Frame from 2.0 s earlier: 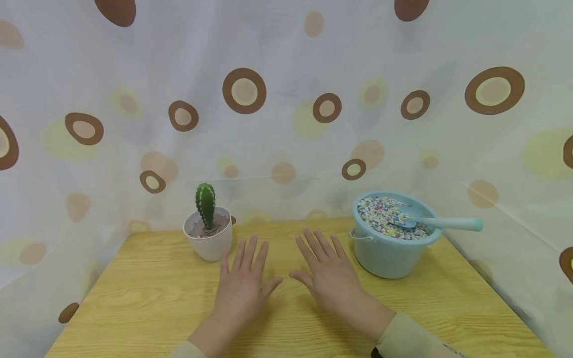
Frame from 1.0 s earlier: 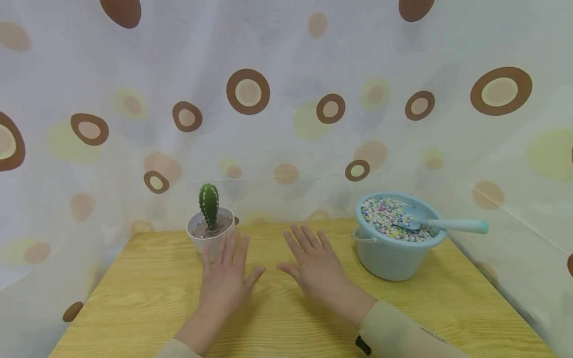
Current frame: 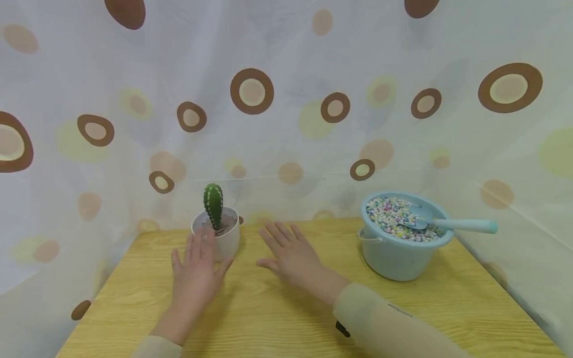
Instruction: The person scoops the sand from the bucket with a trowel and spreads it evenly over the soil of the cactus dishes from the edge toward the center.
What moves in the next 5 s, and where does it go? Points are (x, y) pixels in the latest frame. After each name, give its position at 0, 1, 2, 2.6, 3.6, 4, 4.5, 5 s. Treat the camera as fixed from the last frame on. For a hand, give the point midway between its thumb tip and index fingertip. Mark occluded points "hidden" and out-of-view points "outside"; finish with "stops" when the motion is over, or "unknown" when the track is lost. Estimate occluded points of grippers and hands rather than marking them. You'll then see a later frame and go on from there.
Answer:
cactus in white pot: (217, 228) (217, 228) (218, 231) (224, 232) (243, 234) (252, 236) (264, 238) (275, 241)
left hand: (231, 239) (215, 230) (215, 233) (221, 233) (240, 236) (248, 236) (259, 238) unknown
right hand: (268, 243) (251, 236) (242, 236) (248, 238) (268, 242) (277, 244) (289, 246) (301, 249)

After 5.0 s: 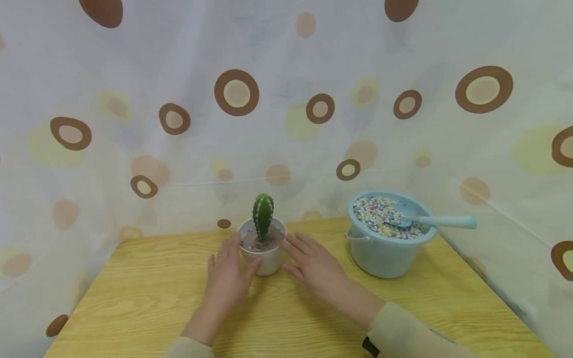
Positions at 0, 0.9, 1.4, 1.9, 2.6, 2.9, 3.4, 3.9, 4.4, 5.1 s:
cactus in white pot: (262, 243) (278, 247) (281, 249) stops
right hand: (289, 250) (304, 255) (308, 257) (310, 254) (326, 247) (340, 243) (365, 231) (397, 216) (426, 211) (439, 221)

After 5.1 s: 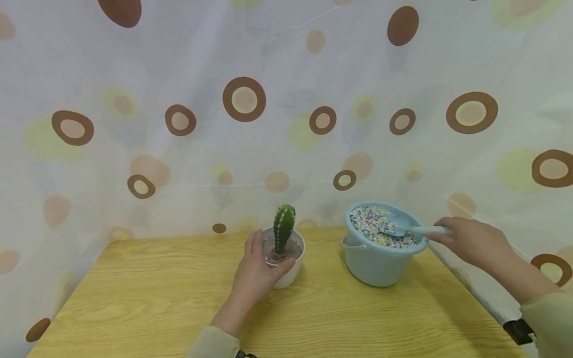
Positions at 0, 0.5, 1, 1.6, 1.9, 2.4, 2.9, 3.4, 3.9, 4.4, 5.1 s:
light blue trowel: (420, 230) (428, 225) (430, 214) (427, 224) (424, 227) (416, 227) (417, 228) (415, 228) (409, 228) (413, 227) (414, 229)
right hand: (431, 230) (441, 226) (448, 217) (444, 224) (437, 226) (425, 226) (428, 227) (428, 229) (423, 228) (427, 228) (430, 229)

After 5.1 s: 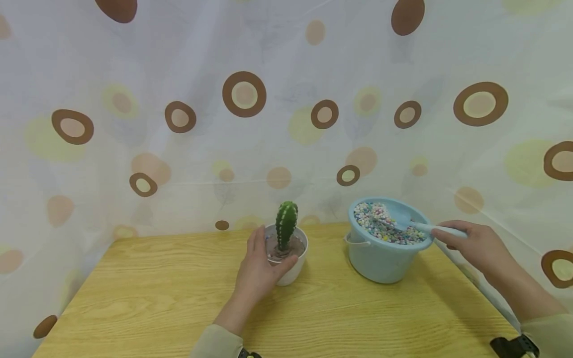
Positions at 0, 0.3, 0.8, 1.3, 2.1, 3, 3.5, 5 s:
light blue trowel: (420, 226) (413, 226) (393, 226) (373, 229) (338, 235) (328, 242) (327, 243) (323, 238)
right hand: (436, 226) (431, 226) (412, 226) (392, 229) (357, 235) (344, 242) (342, 243) (338, 239)

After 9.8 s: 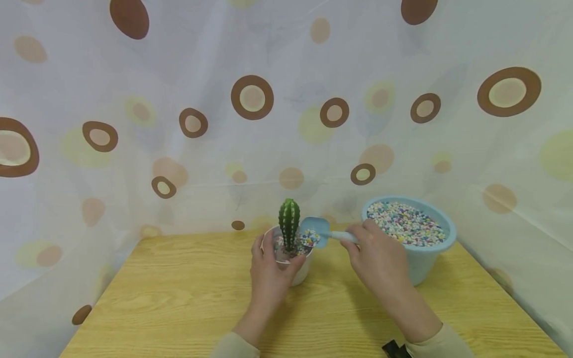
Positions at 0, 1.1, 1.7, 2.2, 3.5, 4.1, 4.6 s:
left hand: (295, 239) (283, 236) (290, 240) stops

